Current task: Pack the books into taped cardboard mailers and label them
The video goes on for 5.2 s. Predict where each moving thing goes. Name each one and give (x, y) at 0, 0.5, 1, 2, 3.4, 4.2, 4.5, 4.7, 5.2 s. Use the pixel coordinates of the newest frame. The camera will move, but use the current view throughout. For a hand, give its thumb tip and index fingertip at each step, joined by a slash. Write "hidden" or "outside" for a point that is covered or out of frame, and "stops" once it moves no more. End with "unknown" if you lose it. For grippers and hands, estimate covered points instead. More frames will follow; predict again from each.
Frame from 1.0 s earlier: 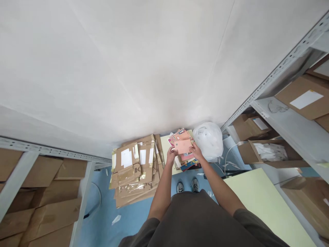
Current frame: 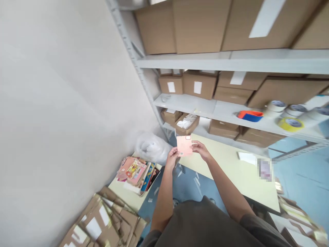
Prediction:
small pink book: (184, 145) (237, 142) (228, 127) (226, 128) (222, 132) (209, 149) (205, 146) (195, 140) (195, 140)
left hand: (181, 152)/(180, 148) (231, 145)/(226, 140) (231, 138)/(229, 131) (226, 133)/(225, 127) (218, 134)/(217, 129) (207, 144)/(204, 145) (202, 141)/(203, 145) (191, 135)/(193, 139) (188, 127)/(194, 129)
right hand: (191, 147)/(191, 142) (248, 148)/(244, 145) (231, 136)/(228, 131) (228, 134)/(228, 131) (229, 139)/(229, 135) (218, 148)/(217, 149) (210, 144)/(207, 146) (203, 139)/(200, 141) (219, 132)/(217, 132)

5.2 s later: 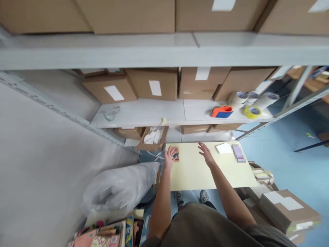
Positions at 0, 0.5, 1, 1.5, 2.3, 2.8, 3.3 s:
orange and blue tape dispenser: (222, 112) (222, 112) (220, 113) (224, 139) (231, 168) (236, 168) (236, 168)
left hand: (165, 148)/(172, 145) (203, 130)/(210, 125) (207, 135)/(210, 130) (196, 146)/(202, 142) (208, 168)/(209, 164) (179, 201)/(178, 191) outside/(127, 244)
right hand: (202, 144)/(198, 141) (241, 124)/(235, 120) (223, 116)/(221, 113) (229, 145)/(228, 143) (239, 170)/(237, 165) (211, 167)/(206, 160) (158, 205)/(152, 194)

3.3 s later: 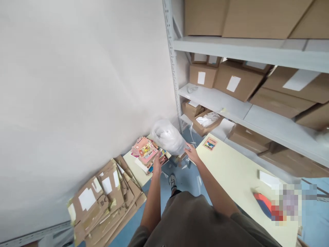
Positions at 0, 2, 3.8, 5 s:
translucent white wrapping sheet: hidden (160, 138) (225, 165) (222, 168)
left hand: (158, 154)/(160, 151) (153, 136)/(155, 134) (207, 148)/(205, 147) (211, 166)/(212, 159)
right hand: (184, 149)/(184, 143) (160, 140)/(159, 138) (247, 186)/(247, 190) (229, 183)/(231, 177)

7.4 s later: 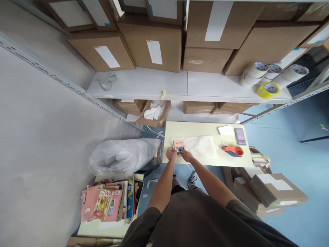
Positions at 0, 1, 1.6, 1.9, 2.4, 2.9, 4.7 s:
small pink book: (179, 145) (188, 145) (183, 145) (194, 145) (189, 144) (197, 145) (175, 134)
translucent white wrapping sheet: (194, 146) (197, 147) (191, 148) (193, 146) (191, 146) (196, 147) (175, 135)
left hand: (176, 151)/(174, 148) (189, 156)/(192, 152) (181, 151)/(180, 149) (197, 154)/(194, 147) (187, 154)/(186, 151) (198, 154)/(197, 149) (172, 139)/(169, 133)

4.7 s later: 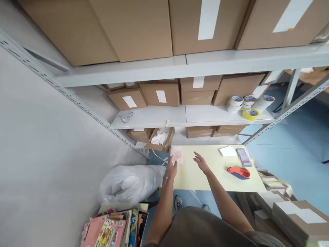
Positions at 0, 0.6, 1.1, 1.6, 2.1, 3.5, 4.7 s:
left hand: (177, 161)/(174, 155) (189, 178)/(183, 171) (185, 186)/(180, 178) (171, 212)/(165, 205) outside outside unknown
right hand: (193, 158)/(193, 152) (208, 171)/(205, 163) (206, 180)/(202, 170) (187, 199)/(182, 187) outside outside unknown

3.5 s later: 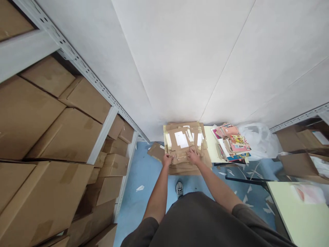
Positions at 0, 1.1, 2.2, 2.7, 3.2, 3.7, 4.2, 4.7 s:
cardboard mailer with white label: (181, 143) (183, 151) outside outside outside outside outside outside
left hand: (173, 156)/(170, 156) (172, 165)/(170, 159) (316, 199)/(305, 187) unknown

